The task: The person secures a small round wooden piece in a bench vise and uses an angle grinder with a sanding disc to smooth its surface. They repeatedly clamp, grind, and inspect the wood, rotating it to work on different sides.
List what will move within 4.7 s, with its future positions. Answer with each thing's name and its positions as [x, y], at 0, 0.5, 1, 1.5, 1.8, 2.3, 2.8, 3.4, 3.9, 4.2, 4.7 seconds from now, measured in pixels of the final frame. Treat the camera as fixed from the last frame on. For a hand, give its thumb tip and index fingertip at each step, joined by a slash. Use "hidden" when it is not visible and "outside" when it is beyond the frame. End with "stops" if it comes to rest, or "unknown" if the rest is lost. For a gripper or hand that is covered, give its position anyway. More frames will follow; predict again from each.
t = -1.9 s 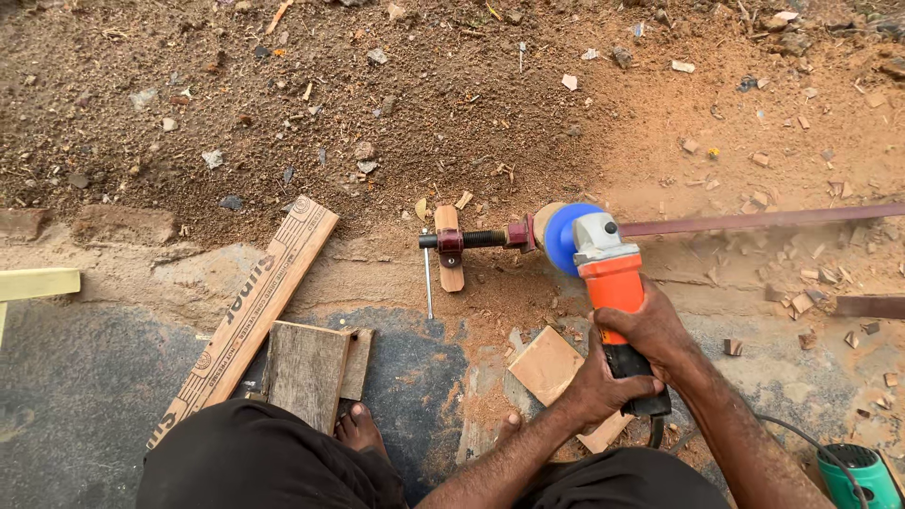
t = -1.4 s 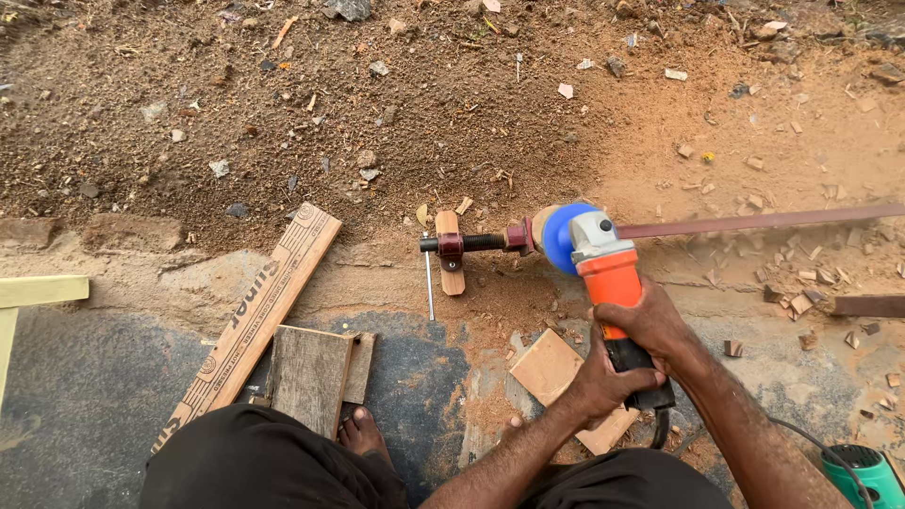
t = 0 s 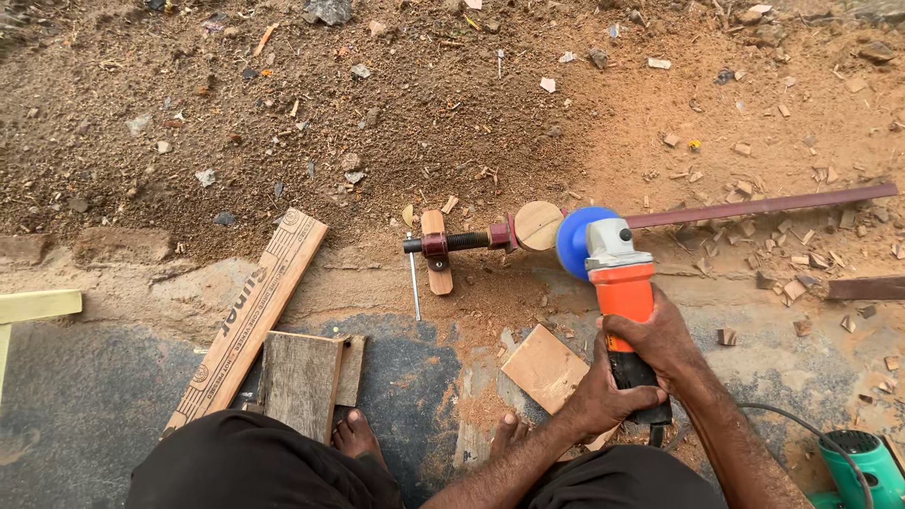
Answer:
orange angle grinder with blue sanding disc: [625, 300] [613, 297] [632, 302] [581, 286] [597, 284] [594, 313] [573, 301] [723, 330] [738, 361] [709, 366] [709, 356]
left hand: [656, 393]/[618, 322] [659, 386]/[612, 318] [669, 393]/[629, 318] [631, 376]/[593, 319] [642, 372]/[599, 310] [635, 400]/[601, 338] [618, 387]/[587, 333] [656, 440]/[657, 384] [665, 445]/[642, 397] [620, 441]/[615, 403] [374, 272]/[417, 254]
right hand: [601, 322]/[614, 292] [598, 322]/[609, 291] [612, 322]/[625, 296] [569, 318]/[578, 283] [579, 312]/[594, 279] [573, 338]/[582, 303] [554, 329]/[568, 297] [695, 334]/[704, 316] [705, 369]/[715, 343] [675, 360]/[684, 354] [684, 355]/[683, 353]

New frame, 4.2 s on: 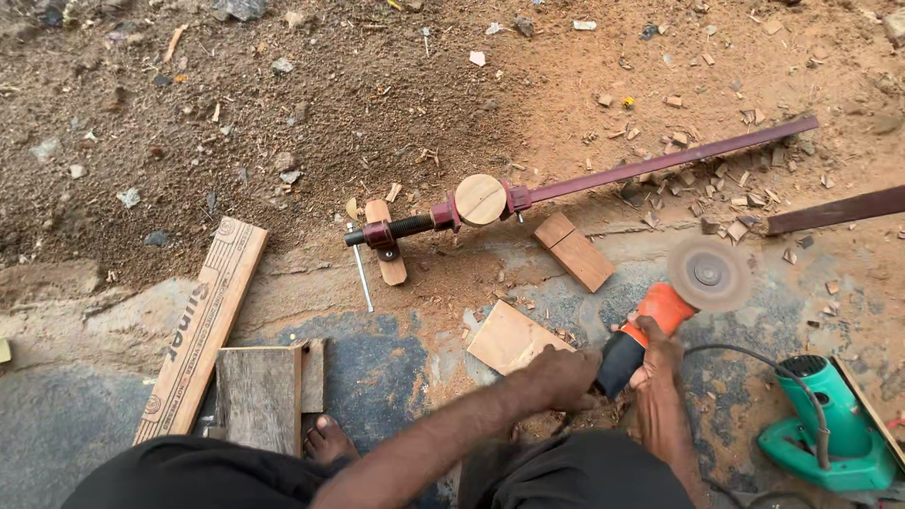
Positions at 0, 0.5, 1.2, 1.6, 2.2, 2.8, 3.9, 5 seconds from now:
left hand: [590, 399]/[582, 363] [322, 269]/[365, 244] [395, 251]/[390, 219] [401, 245]/[388, 199] [412, 284]/[410, 237] [387, 227]/[392, 229] [364, 219]/[374, 231] [406, 205]/[383, 178]
right hand: [634, 313]/[643, 305] [644, 307]/[644, 305] [407, 322]/[406, 246] [376, 290]/[383, 215] [381, 242]/[381, 212] [367, 252]/[383, 231] [510, 217]/[505, 211] [505, 211]/[504, 209]

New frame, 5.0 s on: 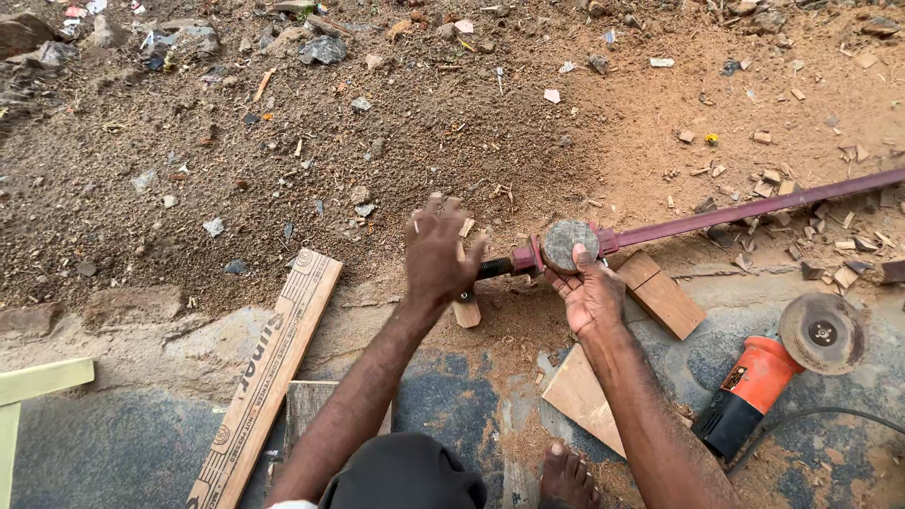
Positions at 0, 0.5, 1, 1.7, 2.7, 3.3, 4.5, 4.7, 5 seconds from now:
left hand: [480, 241]/[458, 214] [386, 263]/[441, 285] [398, 276]/[447, 314] [400, 281]/[441, 307] [441, 258]/[436, 259] [427, 280]/[434, 282] [420, 251]/[426, 257] [412, 196]/[422, 219] [422, 246]/[425, 275]
right hand: [579, 249]/[575, 247] [576, 249]/[573, 246] [579, 250]/[577, 247] [580, 251]/[578, 248] [578, 251]/[577, 246] [572, 256]/[570, 252] [516, 293]/[526, 287] [433, 309]/[446, 261] [440, 290]/[439, 266]

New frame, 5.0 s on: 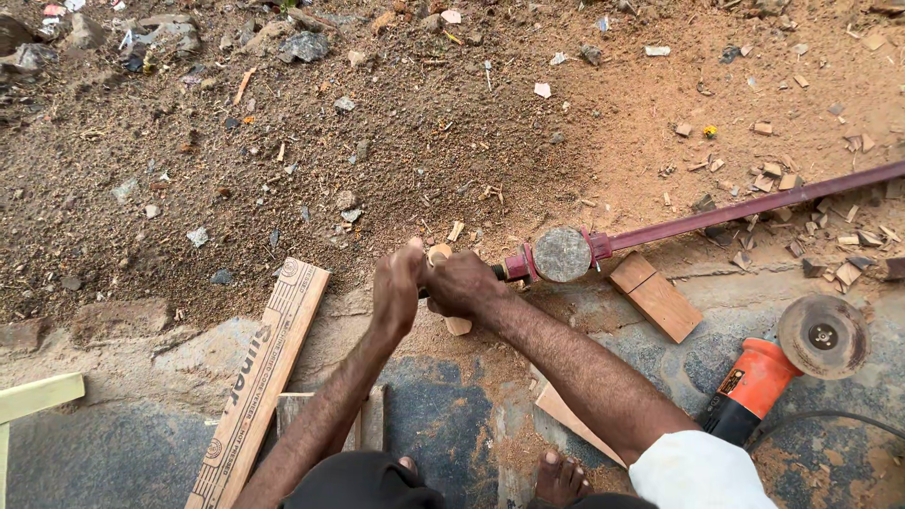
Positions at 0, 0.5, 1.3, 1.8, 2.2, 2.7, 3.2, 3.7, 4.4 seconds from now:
orange angle grinder with blue sanding disc: [761, 376] [761, 376] [761, 376] [750, 357] [728, 311] [692, 288] [625, 302] [636, 318] [611, 303]
left hand: [410, 250]/[414, 280] [429, 285]/[422, 285] [416, 305]/[411, 321] [636, 381]/[616, 351] [697, 426]/[649, 374] [673, 410]/[663, 424] [440, 247]/[432, 256] [434, 246]/[435, 272] [435, 249]/[435, 266]
right hand: [432, 292]/[430, 267] [438, 296]/[447, 291] [480, 303]/[494, 278] [710, 362]/[737, 350] [691, 329]/[715, 305] [652, 300]/[692, 266] [610, 333]/[624, 287] [617, 344]/[636, 297] [605, 338]/[625, 294]

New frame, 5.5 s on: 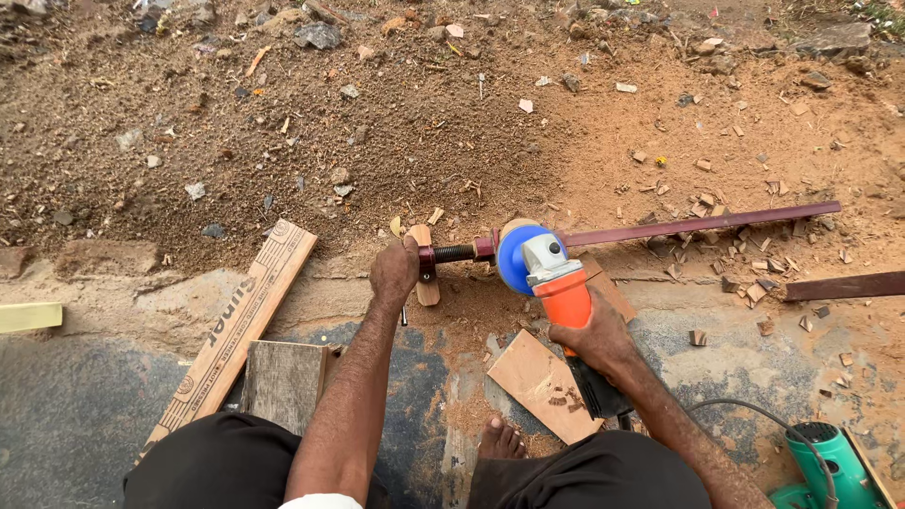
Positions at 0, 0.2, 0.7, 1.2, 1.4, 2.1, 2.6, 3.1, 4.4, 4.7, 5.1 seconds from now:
orange angle grinder with blue sanding disc: [566, 301] [585, 317] [612, 298] [580, 322] [569, 300] [564, 302] [558, 291] [556, 290] [560, 314] [565, 290] [614, 307]
right hand: [556, 337]/[577, 304] [565, 341]/[585, 306] [587, 325]/[608, 298] [559, 345]/[581, 307] [555, 336]/[578, 301] [555, 336]/[575, 301] [552, 320]/[570, 285] [549, 321]/[567, 286] [543, 342]/[563, 306] [543, 324]/[565, 292] [588, 333]/[611, 308]

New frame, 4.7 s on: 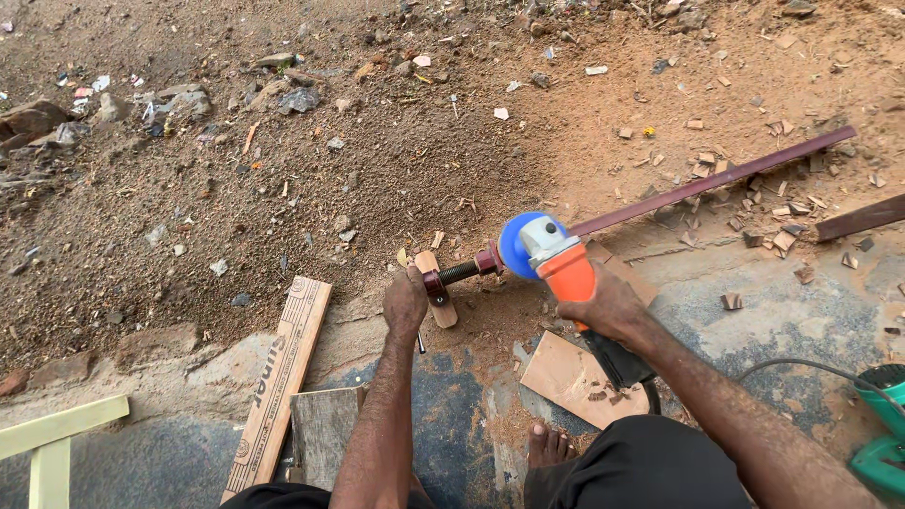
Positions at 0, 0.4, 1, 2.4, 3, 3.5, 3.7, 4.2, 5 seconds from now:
orange angle grinder with blue sanding disc: [570, 279] [625, 285] [718, 293] [714, 309] [687, 314] [687, 314] hidden hidden hidden
maroon bar clamp with screw handle: [486, 262] [486, 260] [485, 255] [485, 255] [501, 251] [509, 253] [511, 250] [513, 249] [501, 245]
left hand: [413, 262]/[413, 282] [414, 261]/[405, 275] [668, 400]/[645, 367] [418, 308]/[429, 280] [447, 280]/[433, 269] [455, 322]/[447, 281] [472, 308]/[464, 273] [436, 274]/[446, 259] [437, 312]/[440, 299]
right hand: [562, 316]/[578, 279] [610, 316]/[630, 285] [694, 302]/[703, 284] [690, 330]/[697, 319] [452, 352]/[457, 282] [441, 300]/[445, 278] [440, 292]/[435, 278] [456, 276]/[461, 270] [454, 307]/[433, 235]

